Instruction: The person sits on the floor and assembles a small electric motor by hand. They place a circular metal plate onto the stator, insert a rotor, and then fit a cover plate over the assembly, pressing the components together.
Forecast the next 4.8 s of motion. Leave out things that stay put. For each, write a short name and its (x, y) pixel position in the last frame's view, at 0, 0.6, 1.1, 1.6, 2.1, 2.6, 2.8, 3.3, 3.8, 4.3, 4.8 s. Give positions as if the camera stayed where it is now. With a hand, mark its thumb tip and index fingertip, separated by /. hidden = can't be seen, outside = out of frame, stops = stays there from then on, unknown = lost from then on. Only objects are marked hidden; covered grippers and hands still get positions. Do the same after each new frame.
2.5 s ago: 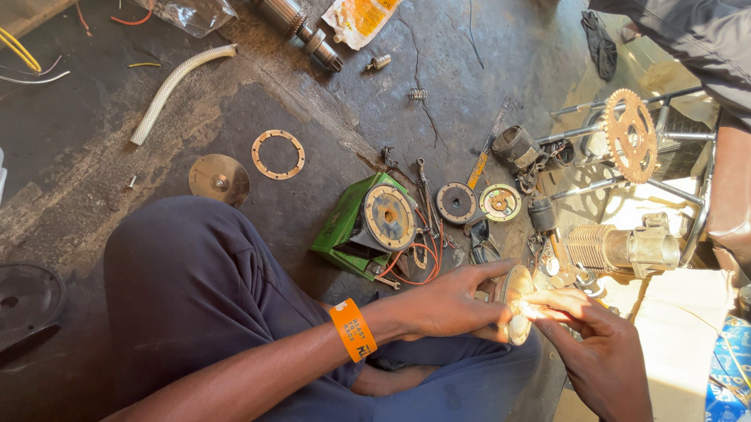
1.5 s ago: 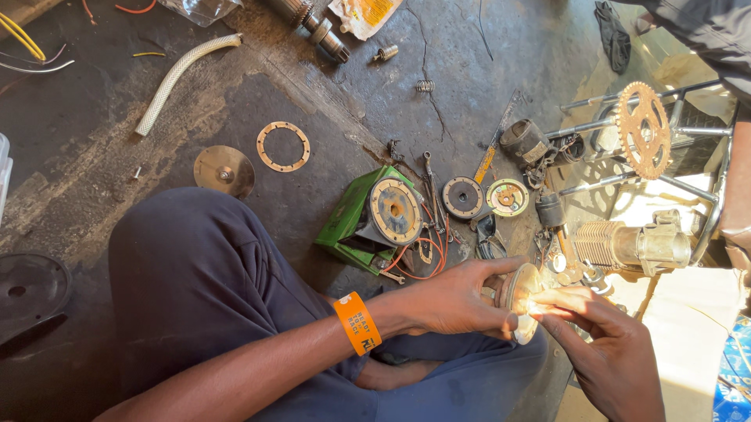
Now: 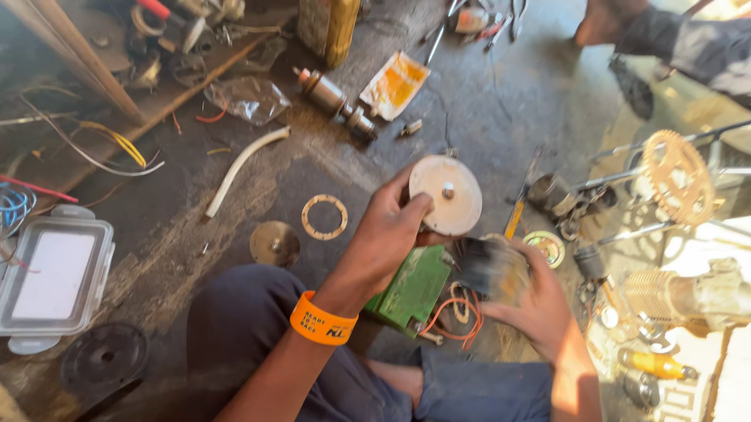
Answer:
dark round motor housing with mounting bracket: (493, 271) (585, 359) (667, 373) (738, 344) outside (716, 328) (605, 348) outside (525, 413) (521, 406) (522, 406)
grey metal disc with centre stud: (446, 195) (482, 251) (519, 268) (562, 284) (572, 279) (565, 277) (555, 279) (410, 416) (416, 408) (423, 398) (431, 387)
round brass-coloured housing with coil inside: hidden hidden hidden (539, 285) (548, 283) hidden hidden hidden hidden hidden outside
left hand: (431, 199)/(443, 165) (459, 245)/(489, 223) (485, 250)/(523, 233) (535, 287)/(558, 244) (547, 286)/(556, 240) (538, 277)/(545, 239) (525, 272)/(547, 244) (413, 411)/(428, 407) outside outside (431, 384)/(432, 364)
right hand: (482, 310)/(502, 248) (622, 388)/(607, 333) (707, 382)/(642, 320) outside/(682, 304) outside/(708, 297) outside/(708, 293) (679, 358)/(620, 320) outside/(561, 393) (575, 417)/(523, 384) (567, 412)/(517, 379) (570, 414)/(520, 377)

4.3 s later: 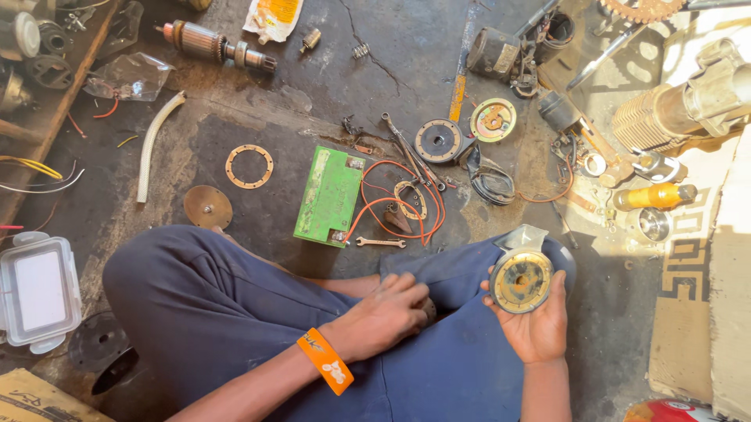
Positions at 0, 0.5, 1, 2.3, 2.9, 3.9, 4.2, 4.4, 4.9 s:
dark round motor housing with mounting bracket: (521, 280) (522, 280) (487, 270) (433, 250) (429, 249) stops
grey metal disc with centre stud: (412, 299) (407, 287) (415, 291) (412, 244) (416, 249) (413, 255) stops
left hand: (418, 336)/(421, 328) (404, 285)/(405, 268) (392, 266)/(427, 255) (438, 262)/(404, 209) (441, 261)/(407, 218) (438, 258)/(403, 226) stops
right hand: (567, 273)/(514, 257) (570, 273)/(516, 254) (531, 269)/(483, 247) (460, 255)/(436, 229) (450, 258)/(435, 228) (446, 263)/(428, 232) stops

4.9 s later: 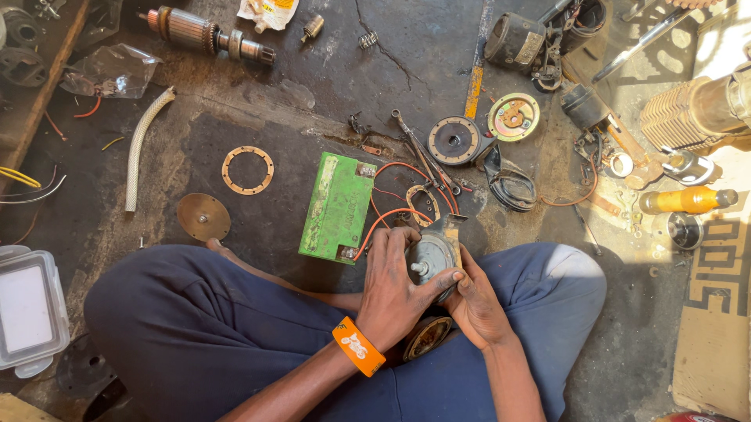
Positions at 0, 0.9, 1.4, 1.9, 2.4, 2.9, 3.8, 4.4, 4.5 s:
dark round motor housing with mounting bracket: (440, 263) (456, 253) (438, 247) (425, 239) (425, 239) (444, 253) (451, 254) (441, 253) (441, 249)
grey metal disc with centre stud: (428, 265) (452, 259) (438, 251) (427, 243) (427, 244) (446, 260) (455, 259) (444, 258) (444, 255)
left hand: (456, 275)/(416, 238) (453, 276)/(433, 231) (440, 259)/(423, 221) (432, 253)/(418, 225) (430, 253)/(420, 224) (448, 276)/(436, 226) (443, 277)/(443, 235) (430, 269)/(427, 228) (430, 271)/(429, 228)
right hand: (465, 276)/(441, 237) (498, 258)/(456, 243) (480, 255)/(464, 243) (452, 273)/(456, 250) (453, 271)/(455, 252) (476, 258)/(463, 241) (473, 258)/(459, 244) (460, 261)/(447, 242) (458, 260)/(449, 239)

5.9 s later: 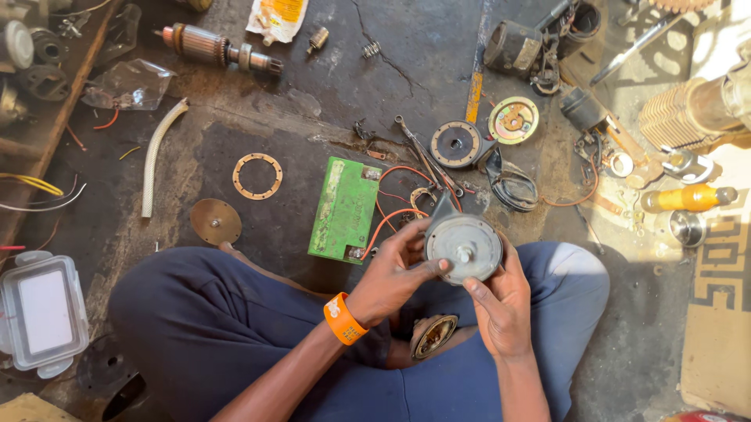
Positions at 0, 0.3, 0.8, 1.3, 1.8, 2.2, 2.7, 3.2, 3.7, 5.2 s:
dark round motor housing with mounting bracket: (461, 244) (462, 249) (455, 262) (451, 266) (464, 267) (459, 253) (444, 259) (450, 249) (488, 252) (470, 262)
grey metal disc with centre stud: (462, 251) (464, 260) (456, 272) (451, 275) (465, 274) (443, 260) (436, 266) (449, 255) (488, 257) (470, 259)
round brass-coloured housing with coil inside: (434, 336) (434, 336) (434, 336) (434, 336) (434, 336) (434, 336) (434, 336) (434, 336) (434, 336) (458, 309)
left hand: (448, 266)/(448, 225) (450, 265)/(451, 241) (450, 269)/(449, 257) (447, 270)/(450, 263) (453, 261)/(457, 254) (439, 257)/(434, 224) (428, 259)/(412, 234) (446, 237)/(452, 228) (446, 239)/(443, 231) (455, 358)/(483, 287)
right hand: (469, 281)/(486, 231) (469, 274)/(476, 242) (470, 267)/(469, 242) (463, 265)/(461, 245) (508, 256)/(461, 246) (452, 288)/(442, 248) (468, 277)/(436, 259) (495, 267)/(468, 259) (532, 251)/(480, 235) (500, 270)/(455, 246)

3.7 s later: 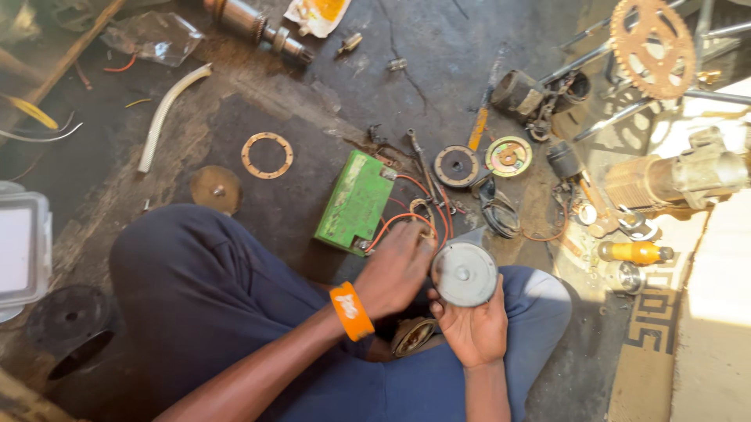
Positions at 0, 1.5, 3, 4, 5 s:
dark round motor housing with mounting bracket: (465, 270) (446, 276) (441, 275) (441, 275) (447, 274)
grey metal disc with centre stud: (464, 274) (447, 274) (441, 273) (441, 274) (445, 278)
round brass-coloured housing with coil inside: (414, 336) (440, 315) (435, 312) (437, 311) (418, 318)
tan ring gasket: hidden (436, 314) (432, 312) (433, 311) (416, 317)
left hand: (434, 250)/(430, 242) (426, 361)/(464, 297) (426, 347)/(460, 281) (427, 345)/(461, 279) (393, 283)/(414, 278)
right hand: (503, 275)/(460, 253) (471, 288)/(435, 259) (470, 287)/(433, 258) (470, 287)/(434, 261) (485, 290)/(438, 257)

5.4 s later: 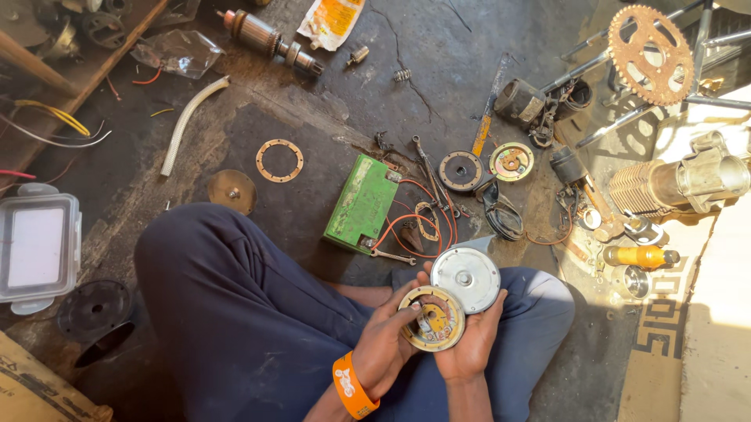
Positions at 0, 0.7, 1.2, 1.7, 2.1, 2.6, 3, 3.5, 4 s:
dark round motor housing with mounting bracket: (466, 274) (439, 280) (438, 277) (480, 251) (486, 233) (482, 241) (479, 239) (473, 238) (465, 236)
grey metal disc with centre stud: (465, 279) (439, 280) (437, 280) (480, 255) (486, 235) (482, 242) (479, 241) (473, 239) (464, 236)
round brass-coloured housing with coil inside: (431, 318) (420, 322) (410, 318) (416, 294) (418, 238) (426, 259) (423, 298) (396, 340) (403, 335)
tan ring gasket: (431, 318) (417, 322) (408, 319) (413, 294) (413, 239) (422, 264) (420, 301) (403, 338) (417, 227)
left hand: (417, 308)/(429, 284) (401, 307)/(402, 276) (373, 289)/(400, 269) (379, 266)/(414, 264) (394, 211)/(427, 219) (411, 253)/(439, 241) (424, 292)/(439, 290) (397, 328)/(408, 318) (417, 209)/(427, 207)
right hand: (505, 291)/(456, 258) (463, 290)/(426, 265) (473, 294)/(428, 263) (517, 268)/(471, 232) (514, 241)/(477, 215) (508, 247)/(477, 224) (505, 244)/(473, 222) (502, 243)/(466, 222) (496, 242)/(459, 221)

